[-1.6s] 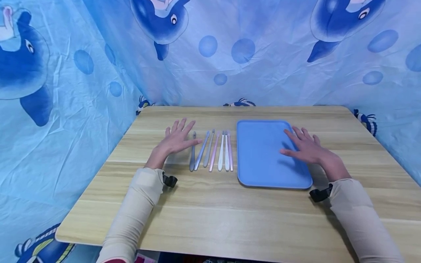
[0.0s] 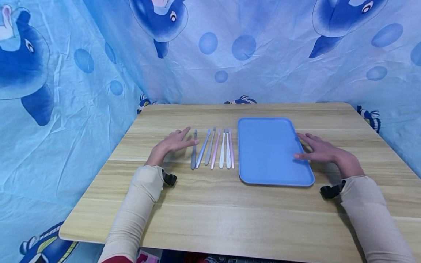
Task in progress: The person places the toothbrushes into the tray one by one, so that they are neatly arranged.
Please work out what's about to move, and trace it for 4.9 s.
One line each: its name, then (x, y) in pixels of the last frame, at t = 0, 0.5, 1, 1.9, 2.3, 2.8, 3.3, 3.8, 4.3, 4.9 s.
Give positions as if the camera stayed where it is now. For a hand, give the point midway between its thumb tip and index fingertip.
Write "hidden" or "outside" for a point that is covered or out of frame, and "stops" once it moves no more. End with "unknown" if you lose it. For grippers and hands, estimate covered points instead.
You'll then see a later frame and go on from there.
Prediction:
left hand: (188, 134) (187, 137) (187, 141) (189, 143) (190, 142) (191, 143) stops
right hand: (295, 145) (296, 147) (298, 150) (301, 152) stops

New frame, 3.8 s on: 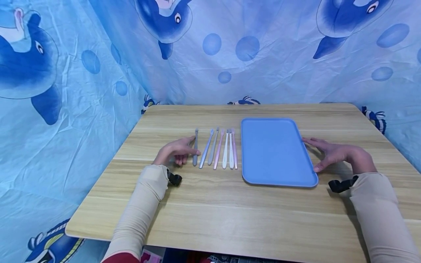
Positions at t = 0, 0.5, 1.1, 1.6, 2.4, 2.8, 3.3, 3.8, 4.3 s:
dark gray toothbrush: (196, 148) (196, 147) (196, 147) (196, 146) (196, 143) (197, 141) (203, 136) (212, 136) (217, 135)
left hand: (193, 144) (193, 145) (194, 145) (194, 145) (194, 141) (195, 139) (201, 135) (209, 135) (215, 134)

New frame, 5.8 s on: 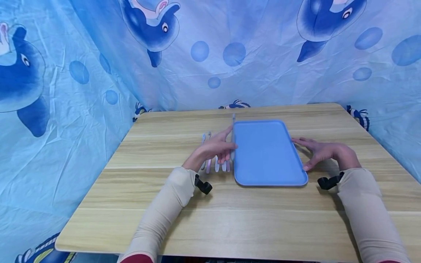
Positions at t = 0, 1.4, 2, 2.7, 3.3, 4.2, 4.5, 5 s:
dark gray toothbrush: (234, 136) (255, 137) (264, 137) (273, 137) (281, 138) (289, 144) (291, 145) (293, 150)
left hand: (232, 136) (255, 135) (265, 135) (273, 135) (281, 135) (288, 140) (290, 142) (292, 145)

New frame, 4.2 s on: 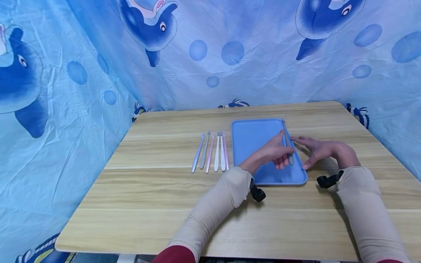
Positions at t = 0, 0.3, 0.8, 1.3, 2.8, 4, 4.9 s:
dark gray toothbrush: (287, 142) (290, 144) (292, 149) (290, 151) stops
left hand: (287, 138) (289, 141) (291, 144) (293, 150) (292, 153) (289, 137) (275, 135)

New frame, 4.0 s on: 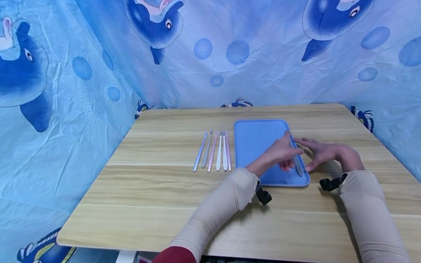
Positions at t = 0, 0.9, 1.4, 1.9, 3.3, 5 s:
left hand: (293, 139) (278, 136) (267, 134) (260, 133) (231, 128) (199, 134)

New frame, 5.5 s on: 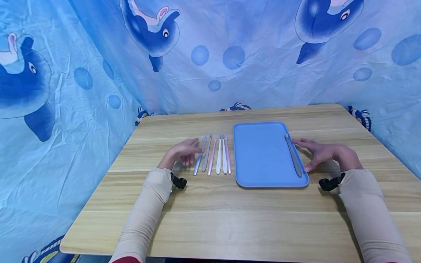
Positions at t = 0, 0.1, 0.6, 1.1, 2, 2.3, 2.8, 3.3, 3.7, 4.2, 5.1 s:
light blue toothbrush: (200, 156) (200, 156) (200, 156) (199, 155) (196, 152) (196, 150) (196, 147) (198, 145) (201, 142) (204, 137) (208, 134)
left hand: (197, 145) (197, 146) (197, 151) (196, 152) (196, 150) (196, 149) (196, 145) (196, 143) (199, 139) (203, 135) (209, 132)

